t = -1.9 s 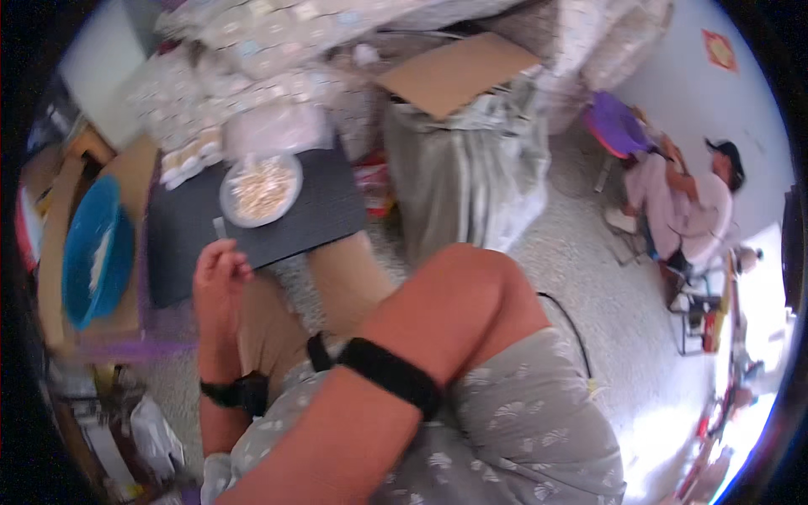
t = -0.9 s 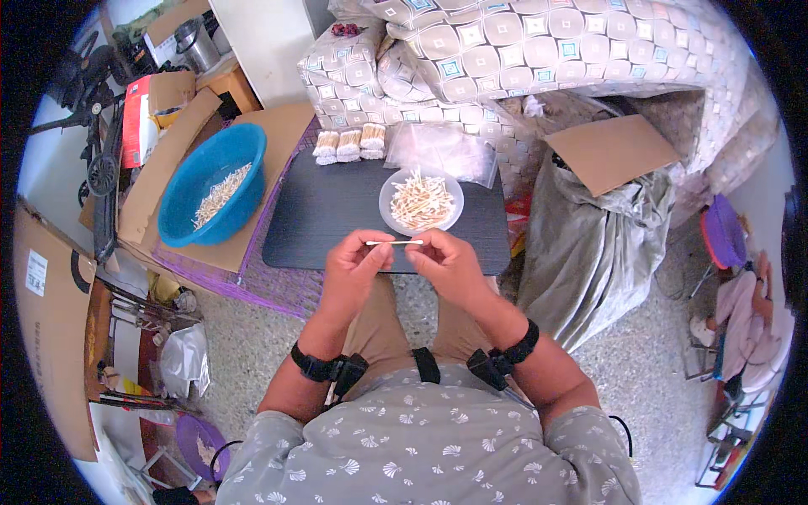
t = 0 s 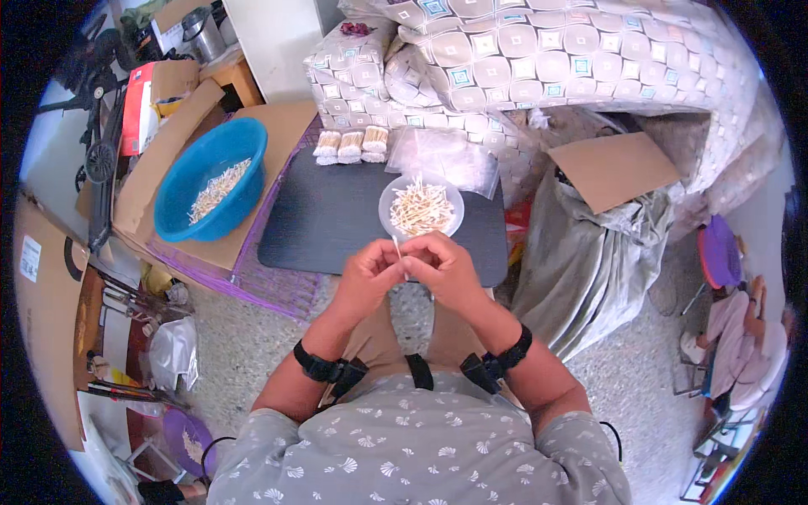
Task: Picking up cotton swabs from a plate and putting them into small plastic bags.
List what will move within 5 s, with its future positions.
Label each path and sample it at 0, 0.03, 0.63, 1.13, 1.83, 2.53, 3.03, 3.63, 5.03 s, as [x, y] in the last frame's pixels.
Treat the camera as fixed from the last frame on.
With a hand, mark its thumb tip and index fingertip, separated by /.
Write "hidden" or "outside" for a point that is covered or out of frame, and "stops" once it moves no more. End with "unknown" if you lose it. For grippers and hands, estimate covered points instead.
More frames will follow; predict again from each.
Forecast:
wooden cotton swab: [399, 252] [398, 255] [378, 244] [376, 245] [375, 222] [377, 242] [362, 221] [350, 205] hidden
wooden cotton swab: hidden hidden hidden [424, 184] [416, 213] [413, 238] [415, 250] hidden hidden
left hand: [404, 265]/[404, 257] [404, 264]/[404, 256] [383, 240]/[395, 244] [389, 244]/[398, 245] [398, 219]/[402, 219] [405, 242]/[406, 238] [414, 261]/[425, 269] [352, 207]/[359, 201] [362, 218]/[360, 210]
right hand: [407, 261]/[407, 252] [408, 260]/[407, 251] [422, 196]/[423, 186] [424, 188]/[425, 181] [430, 217]/[431, 212] [429, 245]/[432, 242] [420, 254]/[417, 241] [459, 328]/[461, 325] [446, 291]/[443, 287]

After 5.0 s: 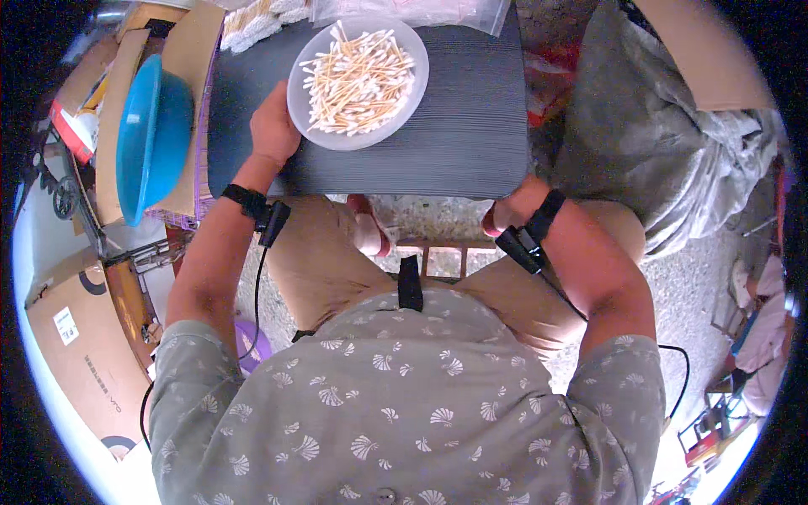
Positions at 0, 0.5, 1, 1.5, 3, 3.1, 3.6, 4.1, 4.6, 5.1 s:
wooden cotton swab: hidden hidden hidden hidden hidden hidden hidden hidden [580, 127] [269, 232]
right hand: [453, 165]/[452, 157] [482, 180]/[480, 168] [486, 184]/[483, 168] [536, 261]/[534, 250] [432, 208]/[433, 209] [430, 210]/[431, 210] [442, 181]/[443, 182] [532, 122]/[533, 122] [588, 173]/[578, 165] [303, 263]/[304, 242]

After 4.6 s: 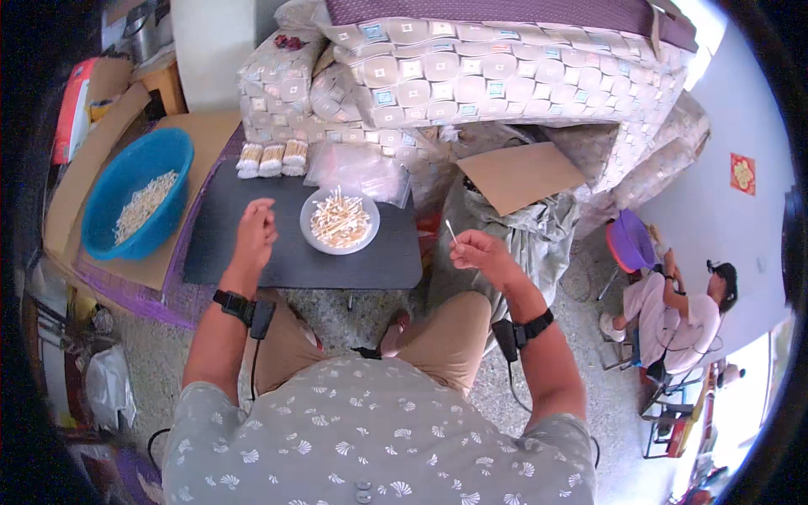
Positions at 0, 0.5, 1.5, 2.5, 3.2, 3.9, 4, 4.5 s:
wooden cotton swab: hidden hidden [320, 246] [333, 251] [335, 260] [322, 248] [323, 249] [334, 254]
wooden cotton swab: [452, 234] [356, 248] [352, 262] [369, 260] [372, 261] [350, 265] [350, 265] [358, 269]
left hand: [266, 206]/[271, 202] [340, 248]/[352, 240] [341, 241]/[342, 252] [356, 250]/[364, 248] [360, 263]/[359, 266] [339, 249]/[345, 249] [339, 250]/[347, 250] [350, 254]/[357, 257]
right hand: [458, 249]/[453, 251] [366, 266]/[357, 265] [362, 272]/[353, 278] [376, 272]/[378, 271] [372, 267]/[373, 263] [382, 264]/[364, 273] [384, 263]/[366, 273] [368, 274]/[362, 276]

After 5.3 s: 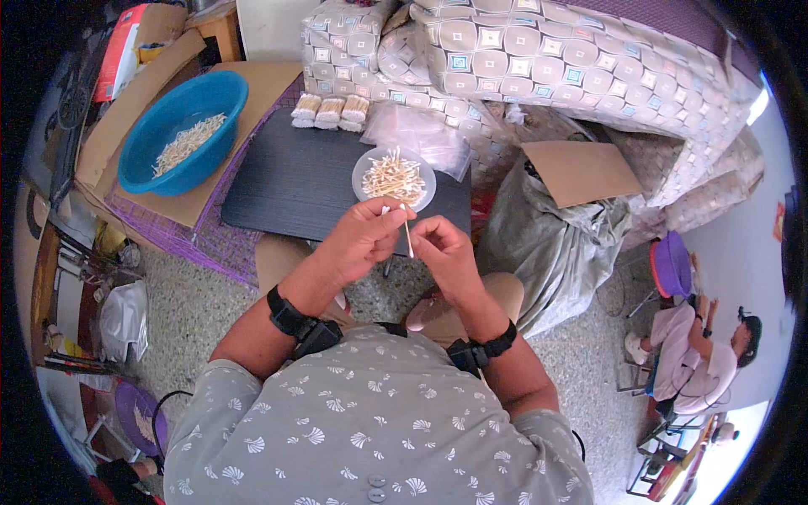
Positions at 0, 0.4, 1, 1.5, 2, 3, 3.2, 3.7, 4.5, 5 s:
wooden cotton swab: [384, 211] [381, 208] [384, 214] [387, 219] [390, 219] [394, 235] [390, 219] [325, 163] [343, 173] [318, 167]
wooden cotton swab: hidden hidden hidden hidden hidden hidden hidden hidden [401, 165] [424, 169]
left hand: [401, 215]/[410, 218] [397, 208]/[407, 214] [402, 216]/[413, 226] [405, 220]/[415, 228] [410, 223]/[417, 227] [421, 243]/[419, 250] [410, 223]/[413, 238] [339, 158]/[354, 171] [348, 171]/[345, 177] [337, 161]/[340, 164]
right hand: [412, 241]/[415, 239] [423, 260]/[417, 251] [412, 253]/[399, 256] [409, 255]/[407, 260] [418, 251]/[408, 256] [406, 265]/[406, 265] [396, 249]/[393, 246] [419, 206]/[416, 205] [401, 167]/[403, 168] [432, 169]/[428, 167]

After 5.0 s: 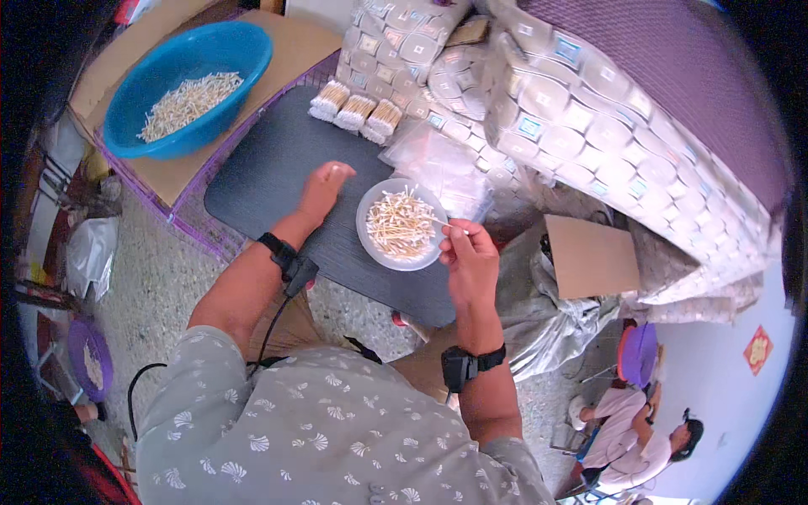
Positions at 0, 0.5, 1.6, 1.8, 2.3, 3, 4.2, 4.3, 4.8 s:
wooden cotton swab: [332, 172] [375, 228] [383, 259] [380, 251] [385, 265] [382, 265] [340, 219] [340, 220] [354, 230]
wooden cotton swab: hidden [381, 231] [389, 263] [386, 256] [391, 268] [388, 270] [347, 218] [347, 218] [359, 229]
wooden cotton swab: [448, 226] [439, 263] [415, 277] [416, 280] [440, 285] [410, 297] [355, 242] [350, 231] [362, 227]
wooden cotton swab: hidden hidden hidden hidden hidden hidden [435, 196] [427, 186] [452, 205]
left hand: [354, 173]/[357, 176] [413, 249]/[418, 243] [413, 278]/[414, 277] [412, 273]/[414, 270] [413, 280]/[414, 281] [412, 278]/[418, 279] [352, 216]/[367, 238] [353, 220]/[368, 238] [373, 236]/[387, 239]
right hand: [458, 230]/[454, 224] [446, 268]/[445, 258] [408, 291]/[417, 291] [412, 296]/[412, 292] [433, 293]/[439, 290] [410, 306]/[411, 304] [431, 197]/[437, 184] [424, 194]/[428, 181] [449, 204]/[455, 200]

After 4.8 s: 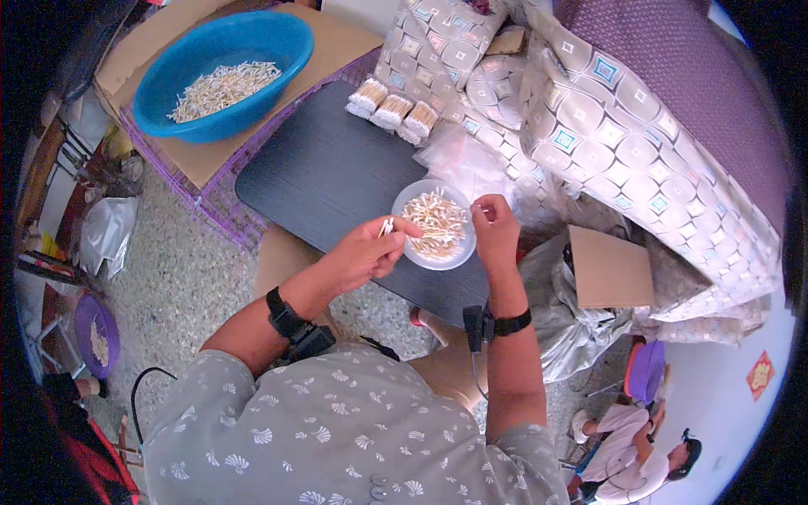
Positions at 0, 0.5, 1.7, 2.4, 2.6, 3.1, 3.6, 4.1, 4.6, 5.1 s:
wooden cotton swab: [383, 229] [398, 242] [410, 281] [409, 277] [407, 281] [408, 278] [407, 267] [359, 201] [358, 204] [357, 209]
wooden cotton swab: [388, 227] [404, 243] [415, 283] [414, 280] [412, 281] [414, 279] hidden hidden hidden hidden
wooden cotton swab: [391, 226] [407, 240] [421, 280] [420, 278] [417, 279] [419, 276] hidden hidden hidden hidden
wooden cotton swab: [477, 210] [463, 259] [454, 289] [435, 292] [432, 294] [429, 288] [416, 294] hidden hidden hidden
left hand: [401, 235]/[415, 239] [427, 254]/[435, 249] [438, 300]/[434, 297] [437, 293]/[441, 294] [437, 295]/[440, 297] [436, 293]/[432, 298] [424, 273]/[424, 290] [373, 202]/[385, 203] [361, 205]/[365, 203] [363, 209]/[366, 207]
right hand: [474, 208]/[479, 205] [485, 264]/[487, 263] [449, 303]/[456, 298] [430, 311]/[435, 309] [428, 312]/[434, 310] [426, 312]/[432, 306] [415, 310]/[428, 300] [417, 296]/[421, 289] [443, 246]/[448, 237] [430, 212]/[433, 200]

